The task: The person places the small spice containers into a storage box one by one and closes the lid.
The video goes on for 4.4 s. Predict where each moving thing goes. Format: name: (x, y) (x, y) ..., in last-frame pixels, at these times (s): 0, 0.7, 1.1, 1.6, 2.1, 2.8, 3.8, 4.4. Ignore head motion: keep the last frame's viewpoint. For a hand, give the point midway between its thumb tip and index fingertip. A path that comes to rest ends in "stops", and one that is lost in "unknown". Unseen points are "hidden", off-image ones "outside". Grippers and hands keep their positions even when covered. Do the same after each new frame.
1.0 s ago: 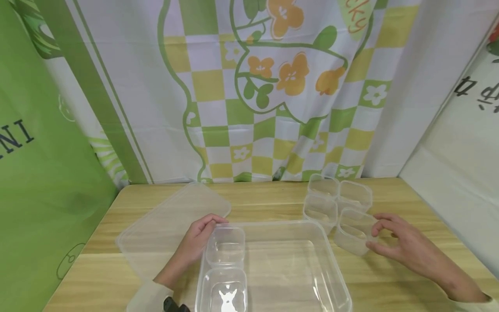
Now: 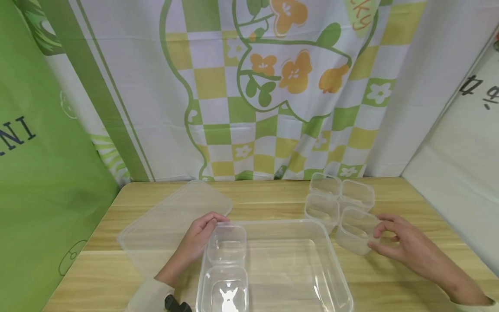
small clear plastic container: (357, 230) (358, 231) (359, 231) (360, 231) (362, 226) (362, 220) (335, 213) (311, 215)
right hand: (375, 242) (377, 242) (378, 242) (381, 241) (383, 240) (384, 234) (358, 229) (335, 228)

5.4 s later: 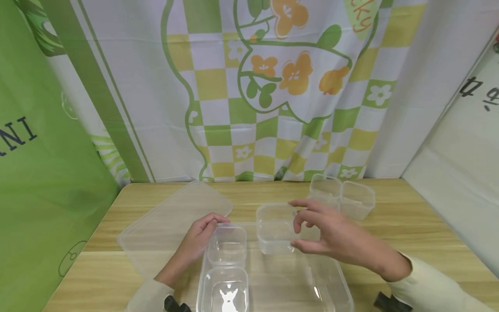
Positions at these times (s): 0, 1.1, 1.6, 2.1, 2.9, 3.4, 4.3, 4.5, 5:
small clear plastic container: (278, 228) (267, 244) (267, 249) stops
right hand: (299, 237) (287, 253) (286, 258) (285, 258) (282, 255) (281, 253) (292, 235) (300, 231) (329, 211)

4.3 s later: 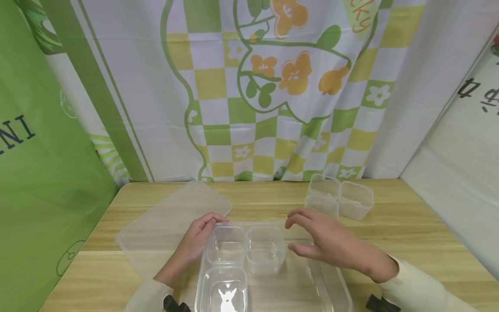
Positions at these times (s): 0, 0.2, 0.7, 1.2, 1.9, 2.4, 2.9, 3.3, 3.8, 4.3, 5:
right hand: (291, 235) (298, 231) (328, 211) (352, 196) (365, 198) (365, 203) (364, 206) (366, 208) (367, 209) (371, 210) (378, 210)

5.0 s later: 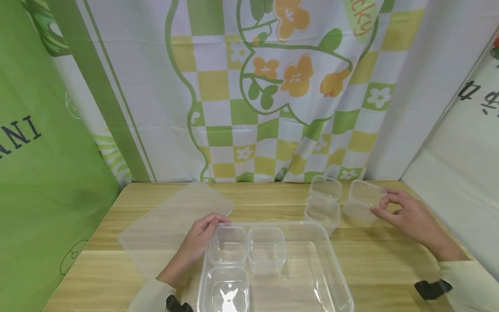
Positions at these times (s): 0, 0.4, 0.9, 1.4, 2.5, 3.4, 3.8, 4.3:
small clear plastic container: (365, 202) (366, 201) (364, 200) (357, 202) (319, 229) (298, 258) (293, 266) (286, 276)
right hand: (379, 211) (380, 210) (380, 211) (373, 216) (339, 247) (319, 276) (314, 285) (307, 297)

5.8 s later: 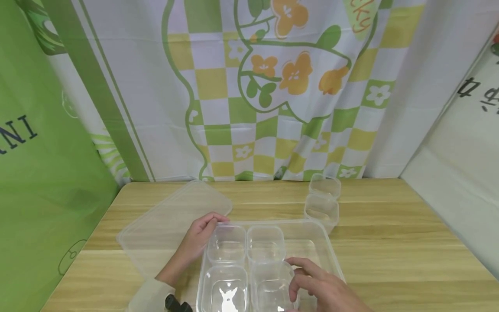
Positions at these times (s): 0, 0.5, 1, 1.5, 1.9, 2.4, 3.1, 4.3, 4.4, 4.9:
right hand: (294, 306) (292, 307) (291, 307) (292, 306) (294, 288) (313, 243) (333, 214) (336, 219) stops

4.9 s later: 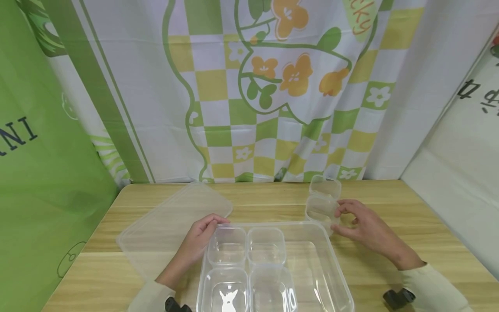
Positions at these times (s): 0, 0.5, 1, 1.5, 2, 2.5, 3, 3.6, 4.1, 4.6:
small clear plastic container: (322, 213) (323, 213) (327, 213) (330, 211) (333, 207) (334, 203) (337, 199) (332, 198) (325, 207) (313, 225)
right hand: (336, 222) (338, 223) (342, 221) (347, 219) (351, 214) (353, 212) (356, 208) (353, 208) (349, 218) (339, 233)

